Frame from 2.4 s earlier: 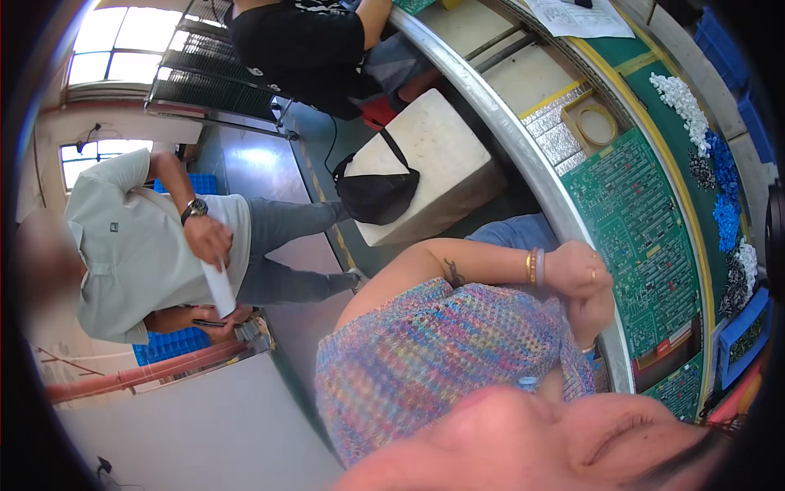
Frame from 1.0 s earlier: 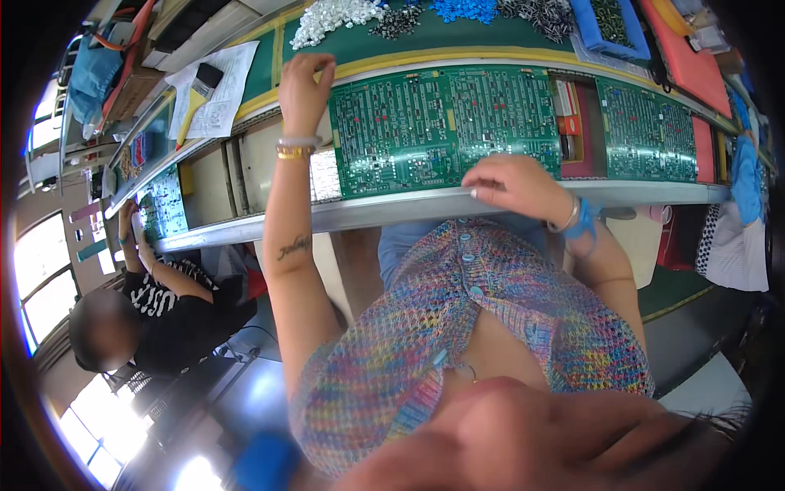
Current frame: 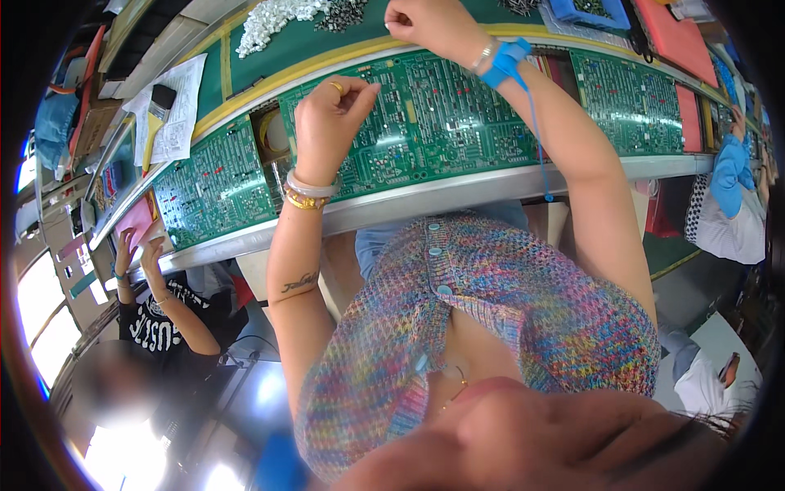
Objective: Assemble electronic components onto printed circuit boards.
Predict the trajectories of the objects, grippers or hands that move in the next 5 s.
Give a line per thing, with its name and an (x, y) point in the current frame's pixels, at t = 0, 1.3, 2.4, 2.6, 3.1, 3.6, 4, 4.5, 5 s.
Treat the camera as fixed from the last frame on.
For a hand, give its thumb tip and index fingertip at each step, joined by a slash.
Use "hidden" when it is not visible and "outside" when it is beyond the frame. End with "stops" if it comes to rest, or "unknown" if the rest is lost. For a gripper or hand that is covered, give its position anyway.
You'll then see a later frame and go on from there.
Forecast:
left hand: (374, 85)/(366, 87) (393, 94)/(391, 77) (298, 82)/(300, 80) (305, 108)/(304, 104) (283, 146)/(282, 136) (292, 129)/(290, 121) (297, 132)/(295, 118) (276, 124)/(267, 108) (278, 124)/(270, 108)
right hand: (395, 28)/(403, 25) (459, 72)/(459, 67) (430, 80)/(431, 77) (399, 58)/(394, 50) (325, 28)/(329, 24) (317, 47)/(317, 44) (315, 101)/(315, 94) (318, 110)/(320, 108) (307, 99)/(311, 93)

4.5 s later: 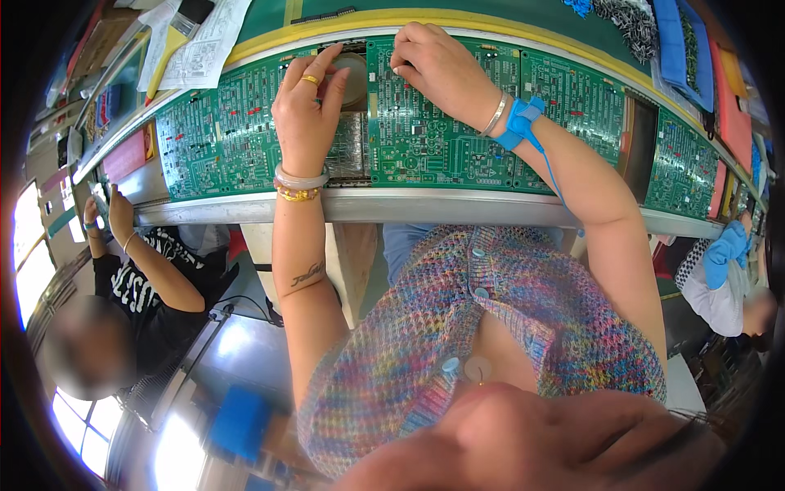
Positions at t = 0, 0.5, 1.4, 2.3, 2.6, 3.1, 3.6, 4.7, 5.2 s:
small blue component: hidden hidden hidden (576, 74) (554, 73) (558, 71) stops
left hand: (347, 71)/(341, 48) (349, 72)/(345, 50) (344, 69)/(343, 48) outside outside outside (383, 53)/(385, 46) (354, 86)/(343, 88) (321, 17)/(317, 8)
right hand: (400, 70)/(403, 67) (398, 53)/(403, 47) outside (573, 78)/(571, 70) (556, 76)/(558, 72) (547, 79)/(549, 72) (575, 86)/(579, 76) (617, 98)/(618, 89) (555, 211)/(559, 204)

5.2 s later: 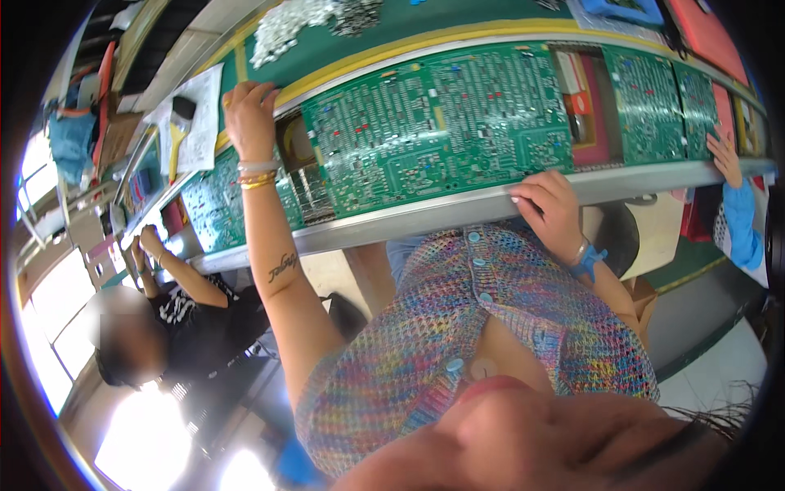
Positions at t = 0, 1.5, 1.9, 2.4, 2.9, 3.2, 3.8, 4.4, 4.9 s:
left hand: (273, 94)/(267, 88) (512, 105)/(533, 105) (509, 105)/(532, 104) (497, 104)/(525, 101) (266, 96)/(262, 91) (267, 103)/(263, 98) (396, 131)/(415, 122) (398, 134)/(417, 125) (399, 134)/(424, 124)
right hand: (518, 199)/(518, 191) (532, 203)/(528, 184) (532, 203)/(528, 184) (530, 199)/(524, 183) (497, 215)/(486, 205) (490, 214)/(478, 202) (472, 209)/(460, 198) (475, 209)/(462, 197) (476, 209)/(466, 198)

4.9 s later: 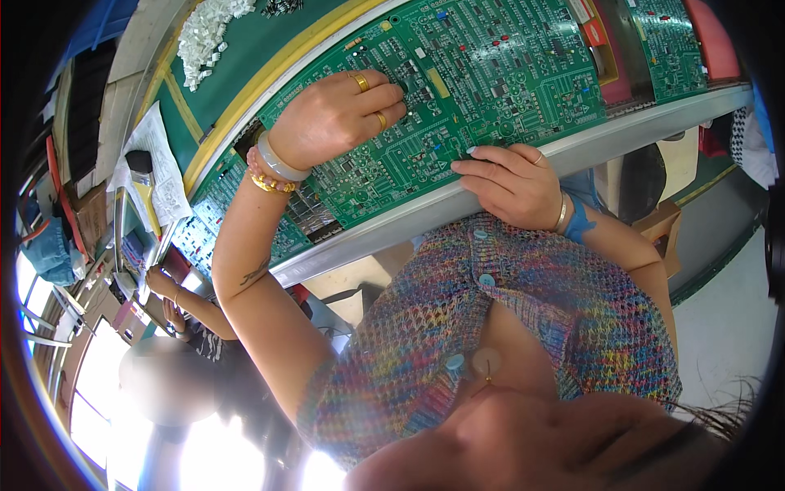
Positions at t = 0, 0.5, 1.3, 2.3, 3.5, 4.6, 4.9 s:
left hand: (374, 124)/(401, 105) (373, 120)/(403, 99) (370, 119)/(399, 102) (368, 118)/(389, 109) (372, 122)/(397, 108) (356, 139)/(394, 118) (350, 135)/(386, 116)

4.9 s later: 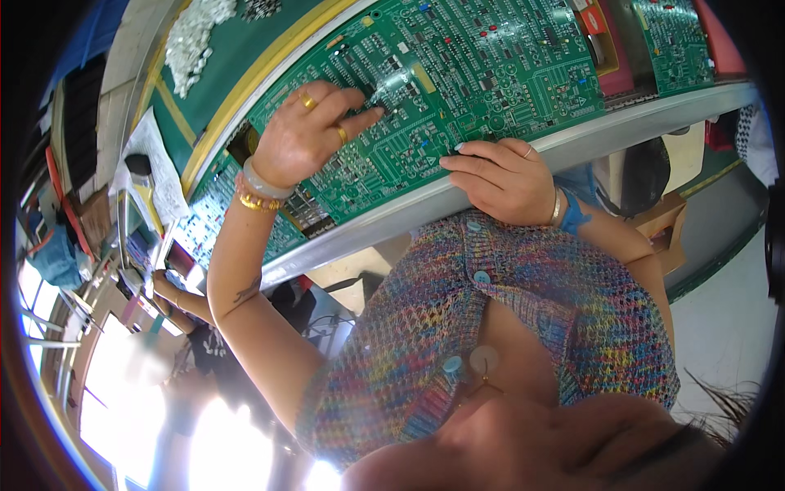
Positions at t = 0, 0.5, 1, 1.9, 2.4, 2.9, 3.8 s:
left hand: (343, 129)/(378, 110) (339, 211)/(326, 201) (347, 197)/(324, 188) (333, 215)/(316, 207) (341, 205)/(336, 195) (516, 140)/(573, 135) (430, 144)/(454, 130)
right hand: (471, 189)/(459, 178) (476, 230)/(468, 227) (614, 488)/(585, 450) unknown

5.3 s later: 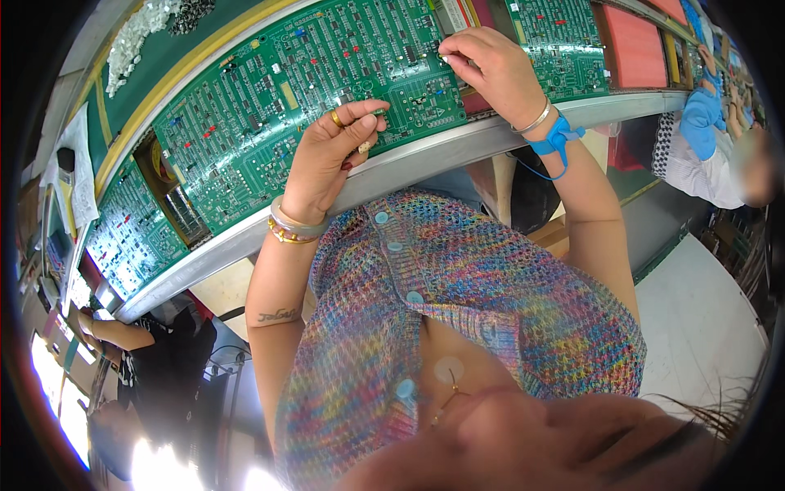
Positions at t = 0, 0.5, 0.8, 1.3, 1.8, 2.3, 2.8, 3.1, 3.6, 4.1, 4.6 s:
handful of small green capacitors: (361, 149) (365, 168) (375, 187) (390, 215) (389, 212) (379, 209) (287, 190) (285, 181) (280, 178) (270, 197) (250, 195)
small green capacitor: (380, 112) (392, 129) (419, 178) (425, 118) (423, 118) hidden hidden hidden hidden hidden hidden
small green capacitor: hidden hidden hidden hidden hidden (388, 177) (317, 45) (299, 30) (296, 34) hidden hidden
small green capacitor: hidden hidden hidden hidden hidden hidden hidden hidden hidden (270, 170) (310, 98)
left hand: (371, 117)/(386, 105) (377, 129)/(393, 133) (406, 177)/(420, 178) (387, 182)/(417, 176) (385, 174)/(422, 175) (368, 169)/(410, 175) (280, 158)/(301, 126) (280, 153)/(296, 129) (265, 141)/(292, 166) (243, 160)/(284, 200) (233, 169)/(249, 150)
right hand: (450, 61)/(447, 50) (419, 138)/(415, 122) (425, 182)/(426, 169) (439, 122)/(429, 112) (441, 123)/(429, 113) (408, 176)/(399, 156) (331, 46)/(322, 34) (308, 27)/(313, 20) (308, 33)/(306, 28) (285, 169)/(275, 155) (320, 100)/(312, 90)

